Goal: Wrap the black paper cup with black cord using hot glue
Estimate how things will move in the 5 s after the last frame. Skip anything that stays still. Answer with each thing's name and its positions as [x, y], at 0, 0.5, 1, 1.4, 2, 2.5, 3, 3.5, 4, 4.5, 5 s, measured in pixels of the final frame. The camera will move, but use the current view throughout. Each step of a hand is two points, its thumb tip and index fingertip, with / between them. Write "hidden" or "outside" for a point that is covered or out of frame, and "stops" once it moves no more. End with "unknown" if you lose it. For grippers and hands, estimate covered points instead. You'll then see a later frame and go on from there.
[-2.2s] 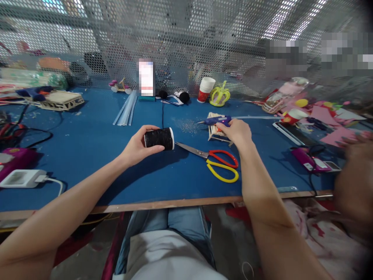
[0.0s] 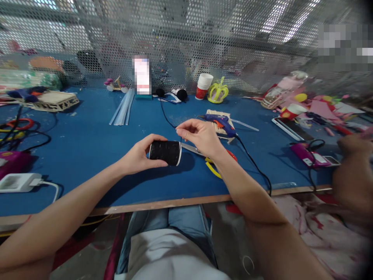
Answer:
black cord-wrapped paper cup: [166, 152] [166, 153] [166, 152] [166, 152] [162, 143] [159, 141] [165, 148] [167, 155] [166, 154] [163, 147] [156, 140]
blue hot glue gun: [220, 121] [220, 121] [220, 121] [220, 121] [220, 121] [220, 121] [220, 121] [220, 121] [220, 121] [224, 112] [200, 125]
left hand: [167, 164]/[166, 142] [166, 166]/[167, 142] [165, 166]/[167, 142] [166, 165]/[167, 142] [165, 156]/[161, 135] [165, 151]/[160, 133] [169, 159]/[165, 139] [170, 165]/[167, 142] [169, 163]/[171, 144] [166, 157]/[167, 138] [160, 149]/[160, 132]
right hand: [175, 132]/[177, 131] [174, 134]/[177, 135] [173, 135]/[175, 136] [173, 135]/[175, 136] [171, 139]/[173, 145] [169, 148]/[171, 146] [175, 135]/[181, 142] [165, 139]/[170, 141] [218, 114]/[217, 117] [223, 124]/[227, 117] [195, 139]/[196, 140]

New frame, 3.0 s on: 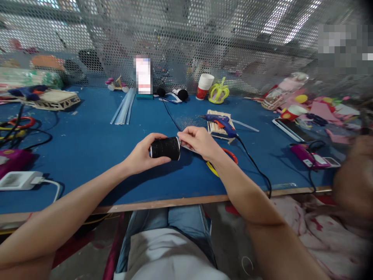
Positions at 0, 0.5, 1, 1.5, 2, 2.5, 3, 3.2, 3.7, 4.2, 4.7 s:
black cord-wrapped paper cup: [166, 148] [168, 155] [167, 153] [164, 147] [157, 140] [155, 139] [155, 139] [156, 139] [158, 140] stops
blue hot glue gun: [221, 121] [221, 121] [221, 121] [224, 112] [202, 125] [196, 135] [196, 135] [196, 135] stops
black cord: [173, 120] [165, 123] [166, 117] stops
left hand: [170, 159]/[166, 139] [170, 165]/[168, 141] [170, 162]/[172, 144] [166, 156]/[168, 138] [161, 148]/[161, 132] [161, 145]/[158, 131] [161, 146]/[159, 131] [161, 147]/[159, 131] [161, 149]/[162, 132] stops
right hand: [176, 134]/[182, 142] [166, 139]/[170, 141] [219, 114]/[218, 117] [224, 124]/[227, 117] [195, 139]/[197, 140] [194, 143]/[200, 148] [193, 144]/[204, 151] [194, 143]/[202, 150] [194, 141]/[201, 150] [194, 141]/[199, 146] [194, 141]/[199, 147]

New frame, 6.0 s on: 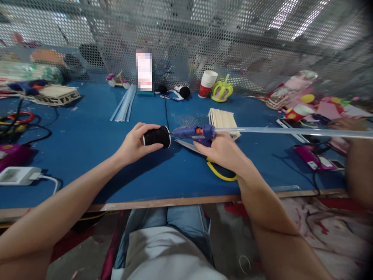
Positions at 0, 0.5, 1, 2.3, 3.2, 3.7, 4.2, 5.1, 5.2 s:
black cord-wrapped paper cup: [157, 137] [156, 136] [158, 137] [159, 138] [166, 148] [168, 150] [165, 146] [166, 151] [165, 151]
blue hot glue gun: [198, 134] [197, 135] [198, 132] [224, 109] [226, 120] stops
black cord: [167, 114] [167, 114] [167, 114] [167, 114] [169, 118] [169, 119] [174, 115] stops
left hand: [162, 145]/[160, 128] [161, 143]/[158, 128] [162, 147]/[161, 128] [163, 147]/[162, 129] [166, 158]/[168, 138] [166, 159]/[170, 144] [167, 158]/[163, 136] [168, 162]/[166, 140] [167, 163]/[166, 140]
right hand: [196, 142]/[202, 149] [196, 144]/[205, 152] [195, 141]/[202, 147] [221, 115]/[227, 121] [172, 134]/[176, 138] [181, 140]/[179, 145] [184, 130]/[181, 127] stops

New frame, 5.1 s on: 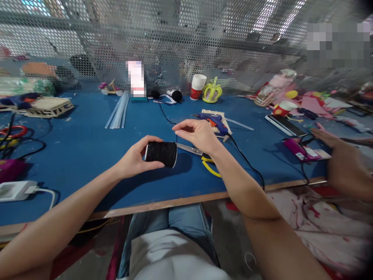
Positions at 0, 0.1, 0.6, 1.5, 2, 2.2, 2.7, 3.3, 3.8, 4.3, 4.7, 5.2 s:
black cord-wrapped paper cup: [161, 154] [161, 154] [162, 154] [157, 145] [155, 143] [159, 148] [161, 152] [163, 154] [161, 150] [158, 146] [154, 143] [150, 141]
blue hot glue gun: [215, 121] [215, 121] [215, 121] [215, 121] [215, 121] [215, 121] [215, 121] [215, 121] [215, 121] [215, 113] [206, 113] [193, 133]
black cord: [168, 120] [169, 121] [167, 122] [164, 120] [162, 121] [164, 122] [165, 121] [159, 118] stops
left hand: [164, 165]/[161, 143] [164, 165]/[161, 143] [164, 166]/[162, 143] [161, 157]/[155, 136] [160, 150]/[156, 135] [164, 156]/[159, 139] [166, 160]/[162, 142] [167, 164]/[162, 141] [166, 160]/[164, 140] [163, 156]/[160, 137] [160, 150]/[156, 134] [155, 144]/[151, 133]
right hand: [176, 132]/[173, 130] [176, 134]/[173, 131] [174, 137]/[170, 136] [170, 140]/[173, 146] [165, 148]/[171, 146] [175, 127]/[174, 131] [175, 124]/[168, 137] [167, 122]/[156, 133] [205, 104]/[202, 114] [217, 125]/[220, 121] [200, 126]/[203, 129] [188, 142]/[190, 142]

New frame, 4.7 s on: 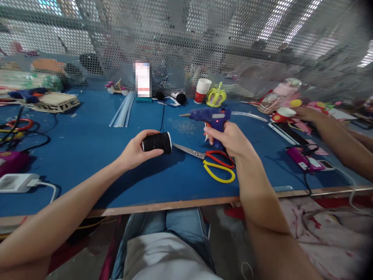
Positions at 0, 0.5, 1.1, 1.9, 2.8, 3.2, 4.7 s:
blue hot glue gun: [211, 117] [197, 136] [196, 139] [198, 136] [199, 137] [200, 138] [197, 141]
left hand: [163, 151]/[159, 135] [158, 144]/[154, 134] [159, 146]/[154, 133] [161, 152]/[159, 135] [162, 154]/[162, 136] [161, 154]/[160, 136] [159, 149]/[155, 133]
right hand: [204, 129]/[206, 132] [191, 144]/[193, 144] [191, 146]/[194, 147] [194, 144]/[196, 145] [195, 145]/[200, 148] [194, 145]/[198, 147] [193, 149]/[196, 150]

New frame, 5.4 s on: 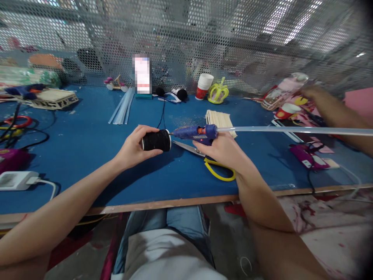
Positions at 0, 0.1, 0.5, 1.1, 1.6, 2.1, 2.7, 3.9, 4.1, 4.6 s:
black cord-wrapped paper cup: [157, 141] [157, 141] [158, 143] [157, 140] [157, 140] [163, 151] [162, 151] [164, 157] [164, 156] [163, 153]
blue hot glue gun: [199, 134] [199, 132] [196, 131] [214, 111] [216, 118] [222, 121] stops
black cord: [162, 117] [162, 117] [162, 117] [162, 117] [162, 117] [166, 122] [183, 130] [176, 117] [174, 120] [169, 119]
left hand: [161, 151]/[159, 133] [162, 151]/[159, 133] [162, 153]/[162, 135] [162, 150]/[159, 131] [162, 151]/[159, 132] [166, 162]/[169, 142] [166, 156]/[163, 141] [167, 167]/[167, 147] [167, 168]/[167, 146] [166, 166]/[166, 143]
right hand: [194, 142]/[198, 144] [194, 142]/[199, 145] [193, 140]/[196, 144] [208, 118]/[213, 122] [217, 120]/[224, 124] [164, 129]/[169, 144] [186, 115]/[186, 121] [174, 124]/[180, 131] [172, 128]/[178, 134] [168, 134]/[175, 138]

